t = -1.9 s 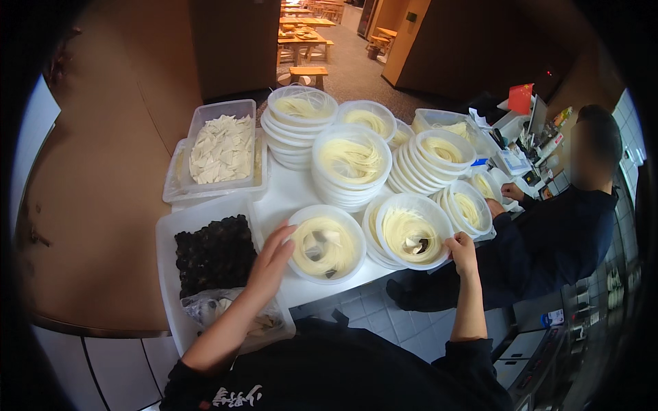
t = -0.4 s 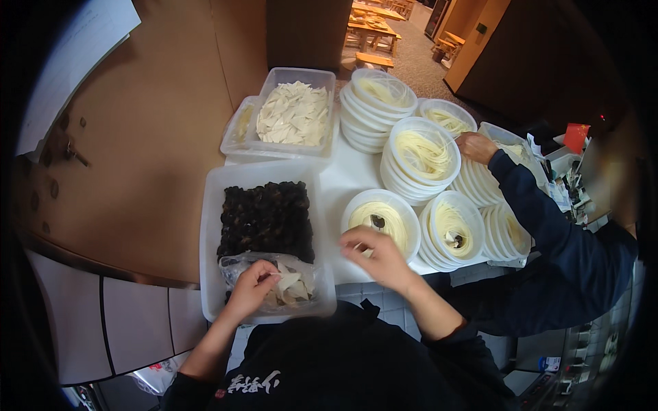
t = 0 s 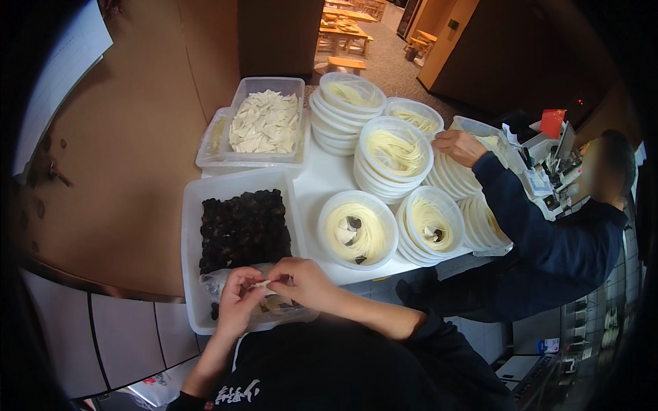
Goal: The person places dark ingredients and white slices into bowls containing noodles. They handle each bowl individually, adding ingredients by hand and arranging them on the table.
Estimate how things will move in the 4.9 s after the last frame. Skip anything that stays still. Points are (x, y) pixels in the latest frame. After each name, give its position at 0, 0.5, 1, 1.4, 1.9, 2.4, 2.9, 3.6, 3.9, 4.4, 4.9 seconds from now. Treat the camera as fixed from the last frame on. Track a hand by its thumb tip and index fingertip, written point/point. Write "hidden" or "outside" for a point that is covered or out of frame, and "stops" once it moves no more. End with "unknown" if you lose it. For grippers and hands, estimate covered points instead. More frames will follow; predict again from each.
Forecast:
plastic bowl of noodles: (357, 229) (357, 229) (356, 231) (354, 235) (430, 217) (438, 219) stops
white slice: (261, 284) (304, 248) (345, 235) (345, 235) (421, 209) (431, 213) stops
left hand: (262, 287)/(257, 278) (258, 281)/(258, 278) (256, 296)/(262, 288) (255, 302)/(261, 296) (250, 301)/(253, 295) (252, 300)/(256, 293) (254, 296)/(252, 283) (249, 279)/(258, 270) (247, 279)/(256, 268) (254, 279)/(261, 266) (253, 278)/(261, 266)
right hand: (272, 287)/(271, 279) (310, 246)/(309, 246) (374, 217)/(376, 202) (380, 209)/(382, 202) (464, 222)/(465, 224) (474, 225)/(485, 218) (288, 322)/(274, 308) (291, 290)/(279, 273) (299, 273)/(295, 260) (269, 293)/(271, 267) (271, 292)/(272, 270)

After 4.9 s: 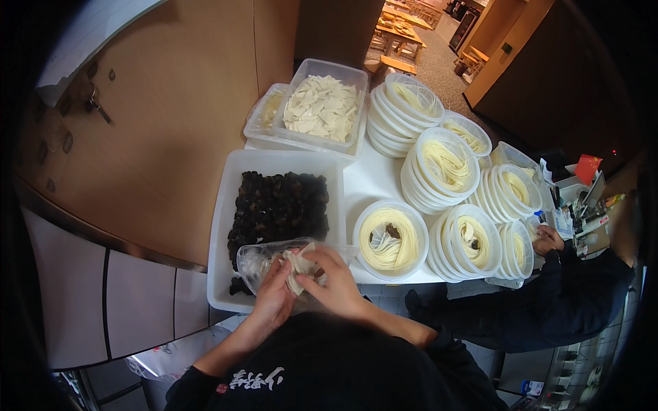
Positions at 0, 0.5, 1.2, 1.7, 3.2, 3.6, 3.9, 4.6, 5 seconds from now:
plastic bowl of noodles: (390, 238) (390, 238) (390, 238) (387, 239) (471, 237) (462, 237) hidden hidden hidden
plastic bowl of noodles: hidden hidden hidden hidden (385, 243) (403, 240) (484, 231) (429, 231) (428, 230)
stack of noodle bowls: (462, 246) (462, 246) (462, 246) (462, 246) (462, 246) (459, 246) (450, 257) (420, 242) (421, 241)
small bunch of white slices: (301, 264) (305, 265) (381, 239) (386, 240) (469, 239) (459, 239) hidden hidden hidden
small bunch of white slices: (293, 282) (298, 283) (290, 272) (286, 278) (384, 245) (406, 241) (484, 235) (429, 232) (425, 232)
left hand: (286, 261)/(296, 250) (291, 264)/(300, 250) (265, 256)/(291, 248) (274, 261)/(287, 253) (350, 224)/(351, 210) (354, 207)/(355, 200) (425, 203)/(427, 192) (397, 198)/(398, 185) (270, 217)/(266, 201)
right hand: (303, 278)/(308, 256) (304, 278)/(308, 257) (382, 249)/(382, 230) (413, 259)/(424, 248) (500, 263)/(496, 261) (462, 278)/(458, 275) (449, 279)/(447, 273) (412, 273)/(410, 267) (411, 290)/(402, 290)

